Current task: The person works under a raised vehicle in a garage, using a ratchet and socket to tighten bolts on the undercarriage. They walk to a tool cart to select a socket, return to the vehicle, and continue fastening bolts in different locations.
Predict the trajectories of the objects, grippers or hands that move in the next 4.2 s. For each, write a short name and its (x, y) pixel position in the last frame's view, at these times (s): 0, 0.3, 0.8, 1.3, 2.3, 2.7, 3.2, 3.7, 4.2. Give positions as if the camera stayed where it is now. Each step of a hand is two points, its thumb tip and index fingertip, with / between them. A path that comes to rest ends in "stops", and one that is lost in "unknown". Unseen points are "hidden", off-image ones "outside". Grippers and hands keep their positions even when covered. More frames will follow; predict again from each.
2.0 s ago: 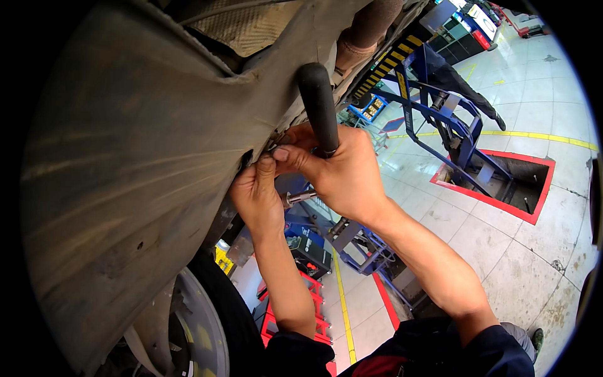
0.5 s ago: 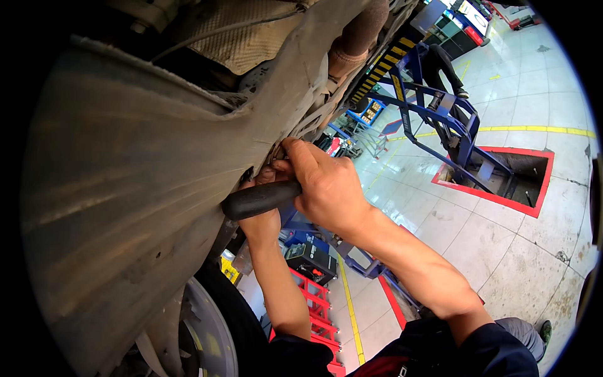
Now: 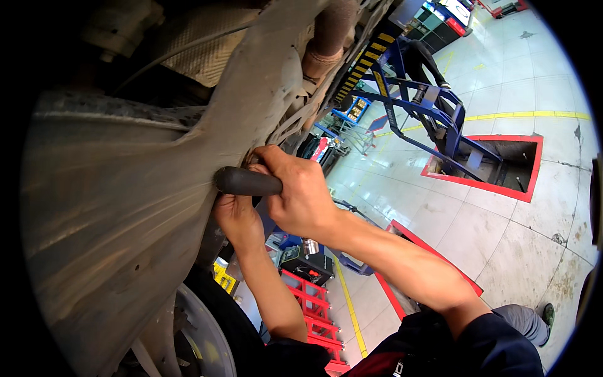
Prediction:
black-handled ratchet wrench with socket: (273, 187) (292, 168) (300, 159) (325, 150) (305, 122) (308, 122) (309, 124) (308, 120) (313, 106)
left hand: (242, 175)/(254, 171) (242, 182)/(259, 158) (242, 175)/(266, 158) (250, 163)/(266, 146) (248, 165)/(262, 153) (239, 169)/(265, 147) (246, 162)/(267, 152) (245, 169)/(262, 160) (246, 166)/(271, 151)
right hand: (262, 176)/(260, 160) (257, 168)/(267, 160) (265, 164)/(273, 162) (288, 152)/(291, 151) (269, 128)/(272, 123) (272, 130)/(272, 122) (271, 133)/(276, 133) (270, 129)/(273, 128) (272, 123)/(277, 124)

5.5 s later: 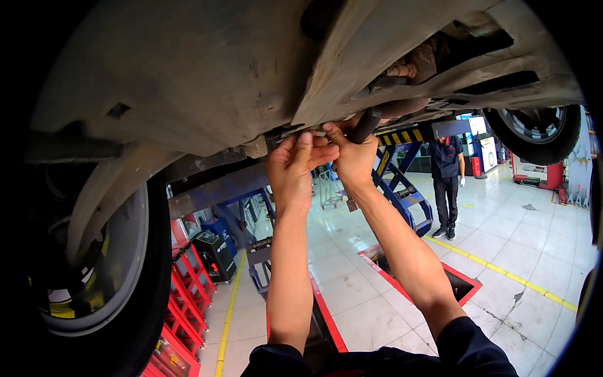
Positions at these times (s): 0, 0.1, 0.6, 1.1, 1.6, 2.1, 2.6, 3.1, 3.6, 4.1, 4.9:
black-handled ratchet wrench with socket: (358, 135) (358, 136) (363, 135) (363, 135) (372, 129) (373, 128) (372, 127) (366, 122) stops
left hand: (308, 131)/(318, 134) (312, 130)/(319, 133) (314, 129)/(324, 138) (315, 129)/(325, 137) (321, 127)/(324, 128) (318, 127)/(322, 131) (319, 128)/(312, 132) (321, 126)/(328, 138) (349, 129)/(317, 132) (320, 126)/(320, 134) (323, 126)/(318, 135)
right hand: (326, 124)/(328, 129) (326, 125)/(328, 130) (330, 124)/(332, 128) (330, 120)/(334, 125) (339, 123)/(342, 127) (339, 120)/(341, 123) (337, 118)/(337, 130) (341, 112)/(339, 127) (336, 110)/(332, 120) (337, 115)/(332, 121) (336, 116)/(331, 120)

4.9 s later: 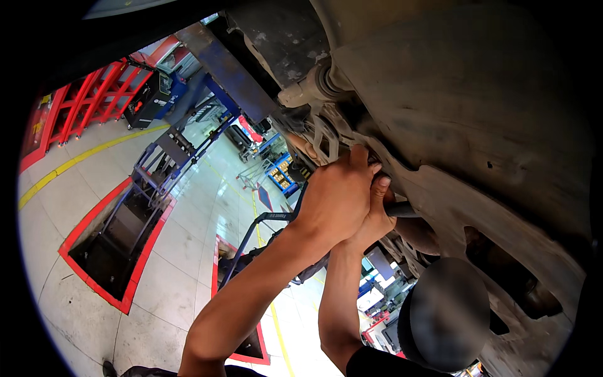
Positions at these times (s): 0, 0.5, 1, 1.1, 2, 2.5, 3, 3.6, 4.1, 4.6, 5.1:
black-handled ratchet wrench with socket: (391, 209) (377, 208) (375, 206) (375, 206) (368, 206) (355, 205) (364, 230) (365, 283) (360, 266) (361, 261) (366, 243)
left hand: (372, 168)/(359, 165) (363, 143)/(370, 174) (367, 159)/(357, 156) (370, 158)/(358, 163) (318, 193)/(342, 178) (321, 172)/(325, 180) (350, 173)/(346, 175) (362, 158)/(364, 154) (363, 153)/(361, 155) (370, 145)/(375, 167) (374, 167)/(372, 174)
right hand: (382, 175)/(373, 169) (386, 174)/(374, 170) (382, 172)/(373, 170) (383, 173)/(372, 171) (387, 171)/(372, 174) (391, 179)/(376, 178) (393, 207)/(372, 184) (348, 226)/(336, 218) (347, 199)/(333, 192) (345, 192)/(329, 191) (354, 194)/(338, 187)

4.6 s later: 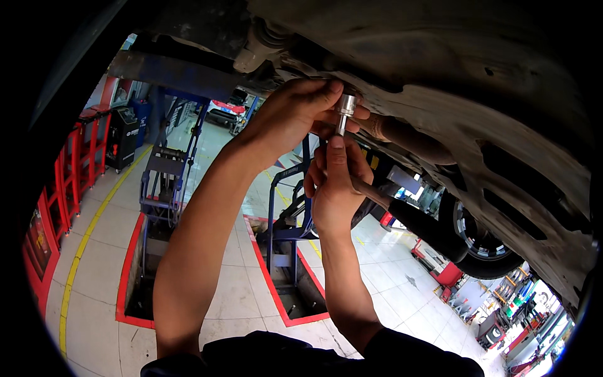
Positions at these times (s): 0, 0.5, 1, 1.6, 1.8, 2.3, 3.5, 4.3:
black-handled ratchet wrench with socket: (382, 199) (381, 180) (337, 142) (369, 181) (329, 141) (368, 184) (324, 147) (356, 163)
left hand: (344, 80)/(360, 99) (357, 102)/(359, 107) (354, 108)/(355, 113) (352, 109)/(350, 115) (361, 109)/(355, 117) (361, 107)/(351, 116) (304, 155)/(275, 139) (223, 170)/(238, 175)
right hand: (339, 137)/(324, 141) (349, 134)/(330, 134) (351, 137)/(339, 133) (347, 136)/(327, 132) (339, 129)/(328, 133) (345, 132)/(312, 134) (347, 130)/(307, 136) (352, 127)/(324, 141)

